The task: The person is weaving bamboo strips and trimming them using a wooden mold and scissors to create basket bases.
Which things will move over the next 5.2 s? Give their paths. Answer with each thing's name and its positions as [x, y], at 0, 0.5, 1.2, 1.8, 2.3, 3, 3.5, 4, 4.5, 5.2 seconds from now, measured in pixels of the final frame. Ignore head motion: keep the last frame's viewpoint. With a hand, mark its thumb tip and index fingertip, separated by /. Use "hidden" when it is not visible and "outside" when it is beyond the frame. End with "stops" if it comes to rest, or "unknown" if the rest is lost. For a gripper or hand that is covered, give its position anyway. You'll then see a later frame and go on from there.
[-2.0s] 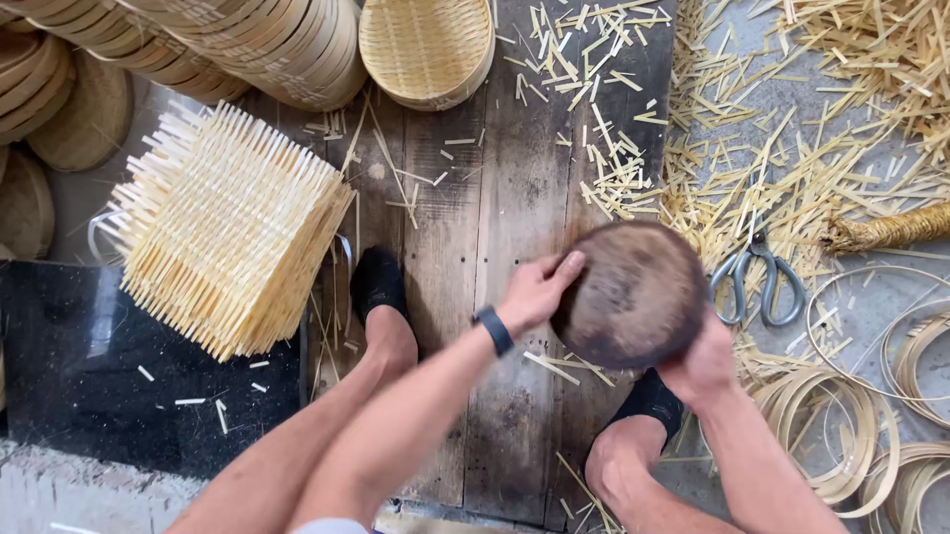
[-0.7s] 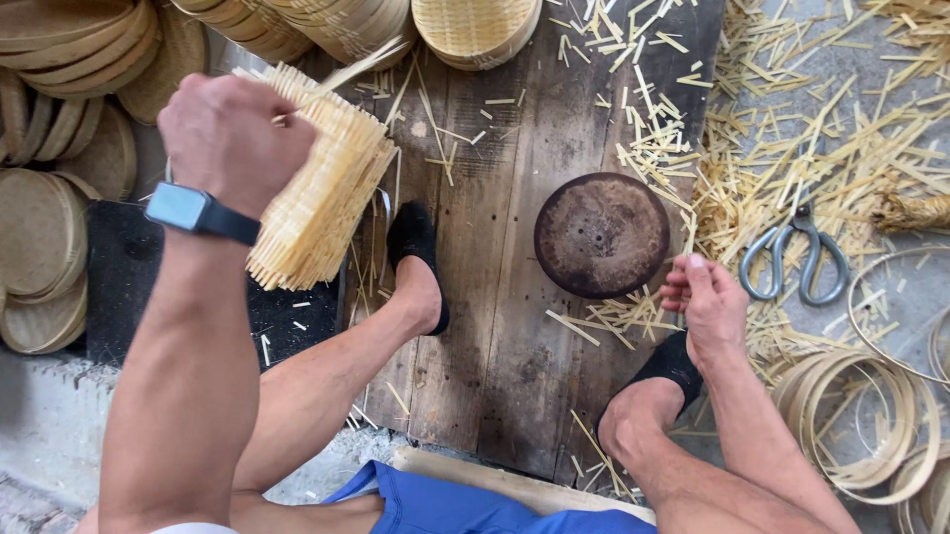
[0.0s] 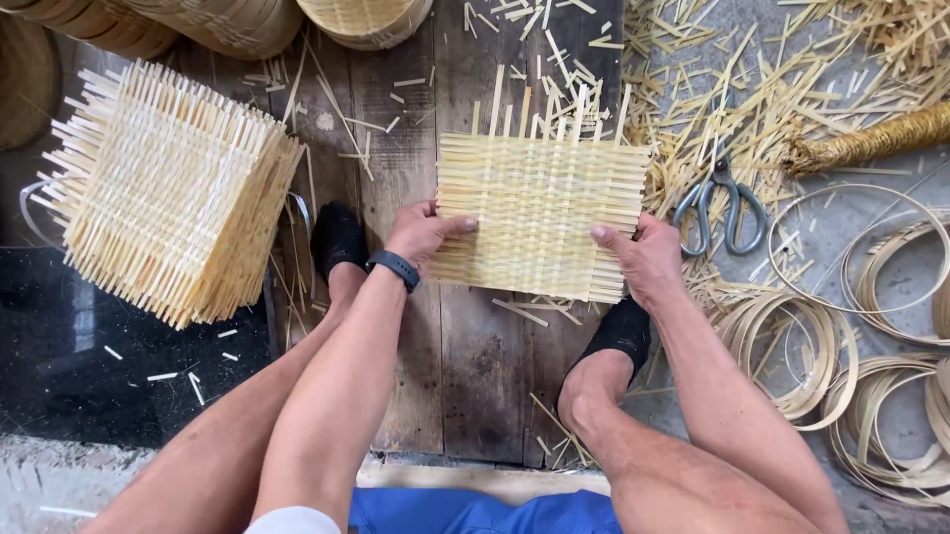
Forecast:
woven bamboo mat: [540, 212] [535, 210] [552, 214] [552, 214] [552, 214] [552, 214] [552, 214] [552, 214] [552, 214] [568, 212]
thin bamboo hoop: [858, 248] [871, 242] [697, 159] [592, 219] [581, 194] [551, 218] [548, 232] [542, 240] [546, 234] [564, 212]
left hand: [469, 221]/[449, 206] [476, 221]/[451, 205] [569, 135]/[579, 136] [516, 137]/[496, 167] [500, 149]/[495, 137] [495, 200]/[487, 190] [490, 203]/[482, 192] [490, 213]/[485, 203] [486, 203]/[482, 195] [561, 148]/[565, 140]
right hand: [593, 234]/[597, 218] [743, 240]/[778, 228] [813, 134]/[744, 154] [686, 171]/[685, 225] [673, 192]/[673, 181] [625, 214]/[635, 207] [620, 213]/[629, 207] [617, 220]/[624, 213] [621, 223]/[626, 214] [550, 275]/[544, 303]

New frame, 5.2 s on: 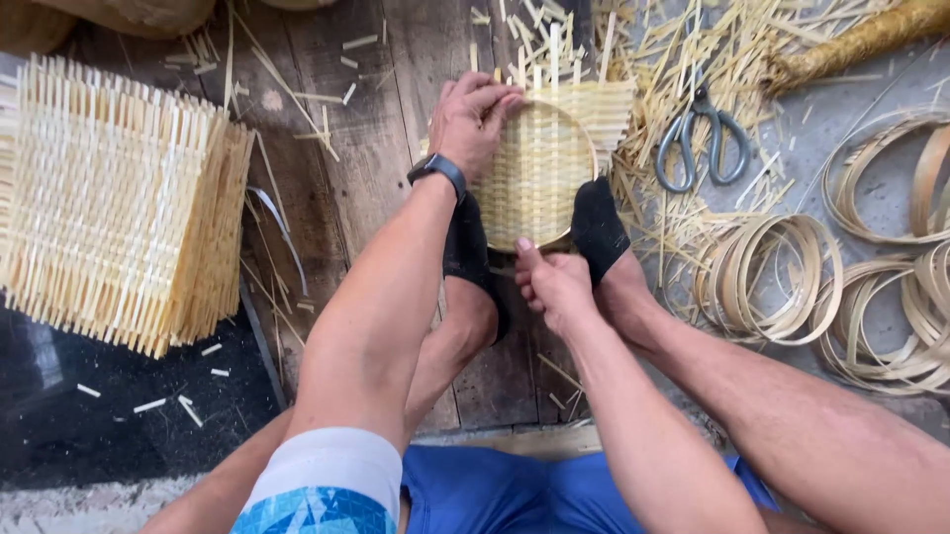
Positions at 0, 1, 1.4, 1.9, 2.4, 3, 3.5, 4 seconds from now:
round dark wooden mold: hidden hidden hidden [503, 148] [526, 143] [528, 160] [538, 163] [535, 168]
woven bamboo mat: [530, 171] [510, 179] [517, 166] [505, 147] [530, 137] [530, 157] [537, 162] [535, 167]
thin bamboo hoop: [527, 174] [510, 183] [516, 166] [502, 151] [526, 143] [528, 160] [537, 163] [532, 168]
large metal scissors: [701, 123] [701, 123] [701, 123] [695, 115] [718, 121] [629, 149] stops
left hand: [513, 101]/[517, 92] [496, 95]/[494, 113] [524, 124]/[515, 87] [494, 225]/[519, 210] [553, 186]/[542, 92] [560, 194]/[510, 117] [554, 211]/[545, 121] [533, 217]/[571, 141]
right hand: [520, 240]/[518, 271] [522, 97]/[535, 123] [756, 40]/[773, 75] [672, 170]/[704, 141] [658, 175]/[670, 173] [612, 184]/[661, 153] [619, 161]/[658, 156] [646, 157]/[665, 161]

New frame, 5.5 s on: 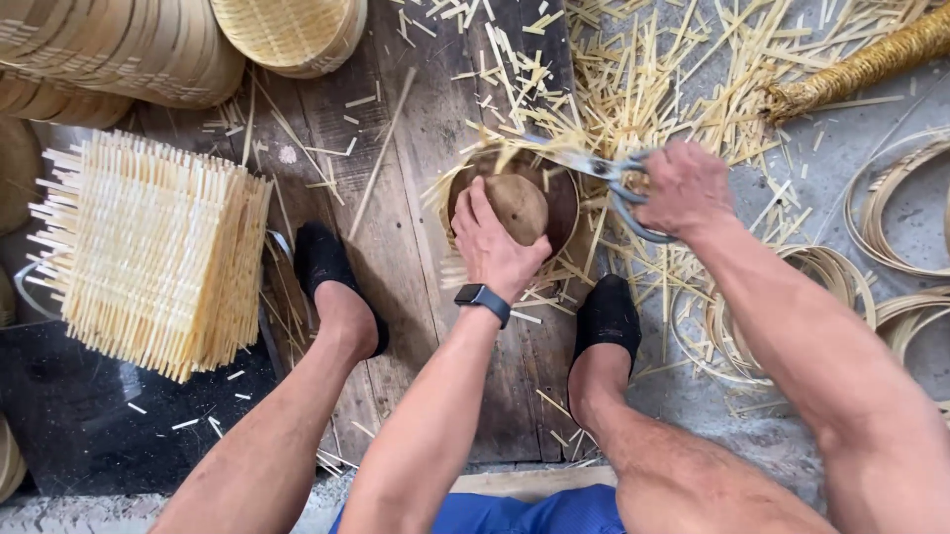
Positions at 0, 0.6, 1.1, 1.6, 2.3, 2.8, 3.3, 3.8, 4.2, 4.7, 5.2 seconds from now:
round dark wooden mold: [514, 205] [513, 212] [516, 216] [513, 209] [515, 212] [518, 215] [522, 216] [512, 213] [514, 213] [520, 219] [529, 227]
thin bamboo hoop: [514, 205] [513, 212] [516, 216] [513, 209] [515, 212] [518, 215] [522, 216] [512, 213] [514, 213] [520, 219] [529, 227]
large metal scissors: [613, 172] [627, 189] [623, 189] [612, 184] [624, 185] [636, 182] [628, 177] [665, 222] [604, 201] [606, 186] [613, 182]
left hand: [541, 232]/[466, 178] [551, 249]/[503, 174] [548, 246]/[507, 168] [545, 236]/[502, 161] [545, 246]/[526, 165] [555, 250]/[531, 166] [547, 252]/[524, 168] [555, 238]/[493, 167] [560, 233]/[487, 169] [552, 253]/[520, 171] [536, 275]/[557, 188]
right hand: [635, 182]/[659, 171] [650, 204]/[688, 205] [635, 212]/[678, 194] [621, 203]/[669, 181] [657, 197]/[683, 197] [644, 211]/[689, 180] [643, 210]/[686, 219] [667, 250]/[705, 224] [605, 234]/[650, 204] [617, 216]/[662, 180] [644, 205]/[667, 181]

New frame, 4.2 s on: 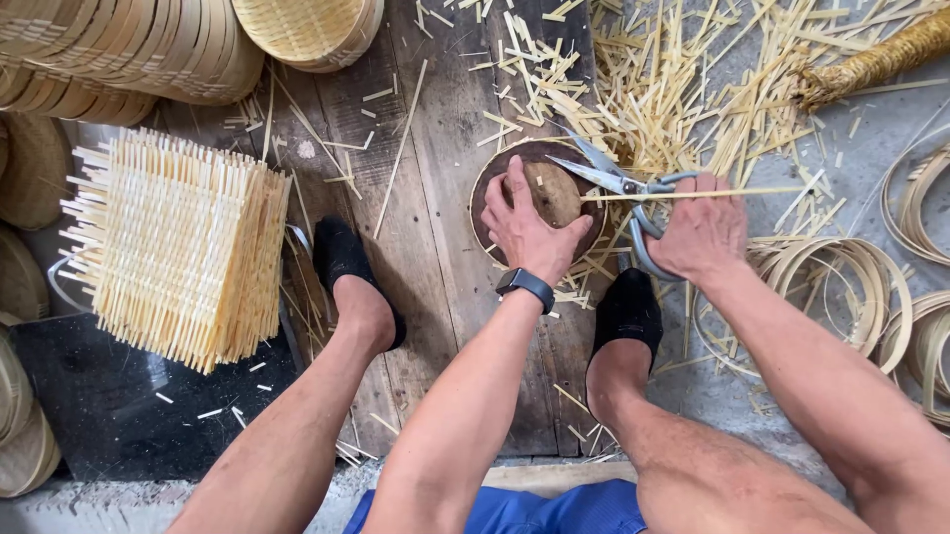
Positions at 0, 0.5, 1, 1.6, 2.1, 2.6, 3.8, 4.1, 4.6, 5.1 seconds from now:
round dark wooden mold: [539, 202] [545, 207] [554, 216] [559, 228] [561, 231] [559, 231] [567, 241] [592, 226] [685, 219] [686, 230]
woven bamboo mat: hidden hidden hidden hidden hidden hidden [540, 238] [558, 224] [482, 215] [423, 90]
thin bamboo hoop: [539, 202] [544, 209] [559, 214] [573, 214] [569, 221] [567, 231] [543, 238] [558, 224] [482, 215] [423, 90]
large metal scissors: [635, 190] [638, 173] [643, 171] [738, 142] stops
left hand: [586, 223]/[513, 156] [577, 243]/[547, 158] [560, 265]/[584, 176] [590, 154]/[570, 158] [593, 159]/[577, 154] [498, 215]/[495, 210] [522, 242]/[515, 211] [547, 203]/[543, 177] [441, 167]/[431, 169] [463, 160]/[473, 143]
right hand: [632, 225]/[682, 194] [646, 206]/[695, 169] [674, 194]/[700, 170] [618, 218]/[627, 211] [614, 210]/[622, 211] [617, 235]/[624, 240] [592, 259]/[636, 195] [567, 248]/[617, 183] [727, 246]/[701, 198] [730, 257]/[707, 208]

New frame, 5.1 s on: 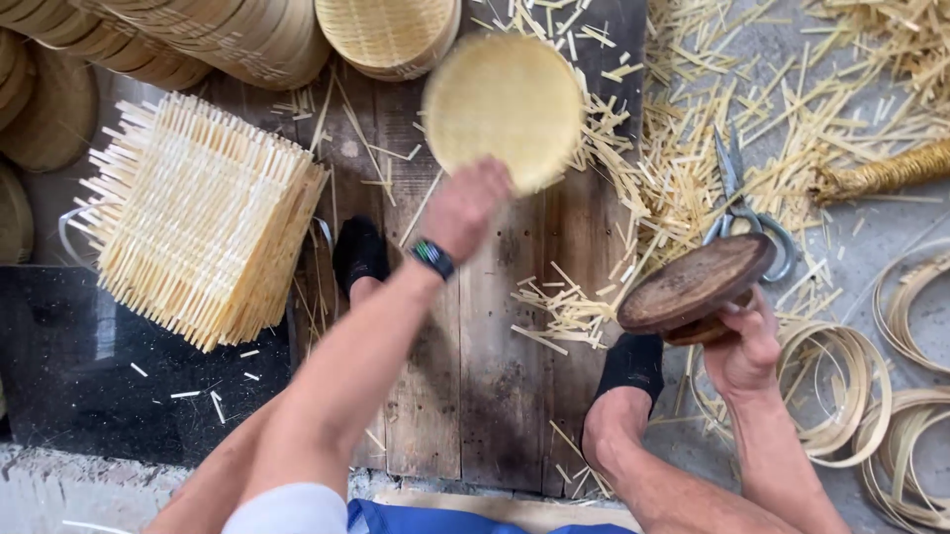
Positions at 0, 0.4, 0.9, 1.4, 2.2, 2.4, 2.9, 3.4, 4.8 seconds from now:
round dark wooden mold: [696, 285] [706, 288] [687, 296] [679, 289] [584, 261] [563, 251] hidden hidden hidden
woven bamboo mat: [503, 114] outside outside outside [395, 22] stops
thin bamboo hoop: [503, 114] outside outside outside [395, 22] stops
woven bamboo mat: [190, 217] [190, 217] [190, 217] [190, 217] [214, 211] [192, 173] [529, 249] [551, 242] [559, 236]
left hand: [492, 184]/[505, 170] [399, 61]/[413, 44] [399, 65]/[413, 47] [404, 62]/[405, 29] [263, 242]/[222, 212] [181, 209]/[179, 202] [530, 327]/[542, 315] [486, 252]/[477, 240] [446, 235]/[420, 214]
right hand: [732, 316]/[716, 269] [740, 314]/[726, 275] [723, 318]/[717, 277] [718, 317]/[705, 264] [628, 290]/[622, 276] [632, 284]/[631, 269] [660, 253]/[626, 251] [614, 268]/[621, 254] [883, 306]/[911, 290]

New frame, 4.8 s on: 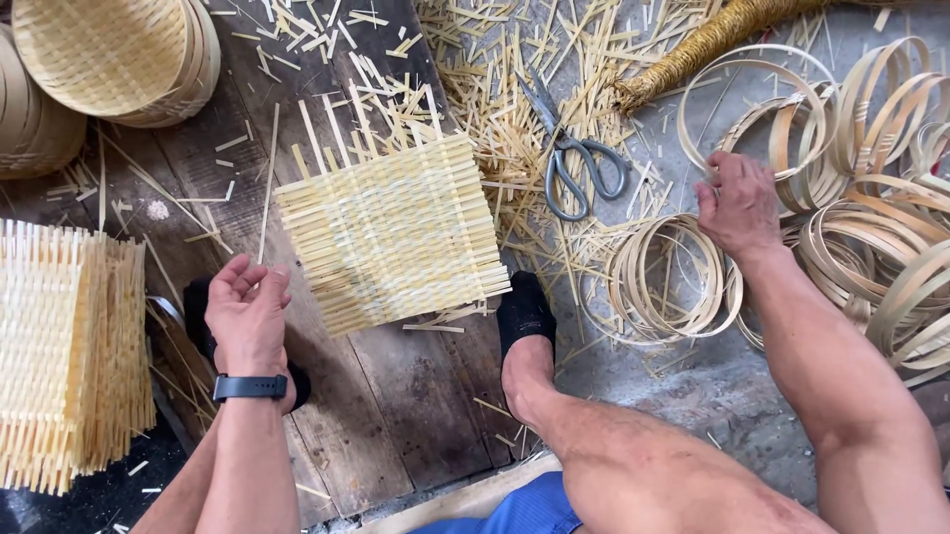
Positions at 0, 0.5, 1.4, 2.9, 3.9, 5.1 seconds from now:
thin bamboo hoop: [751, 119] [599, 142] [435, 218] [437, 268] [439, 256] [420, 233]
left hand: [281, 269]/[248, 258] [403, 209]/[400, 181] [332, 191]/[366, 209] [289, 210]/[408, 231] [318, 211]/[325, 251] [361, 250]/[346, 244]
right hand: [700, 187]/[714, 165] [707, 112]/[689, 118] [511, 149]/[501, 179] [471, 205]/[466, 174] [523, 166]/[529, 217] [479, 206]/[484, 191]

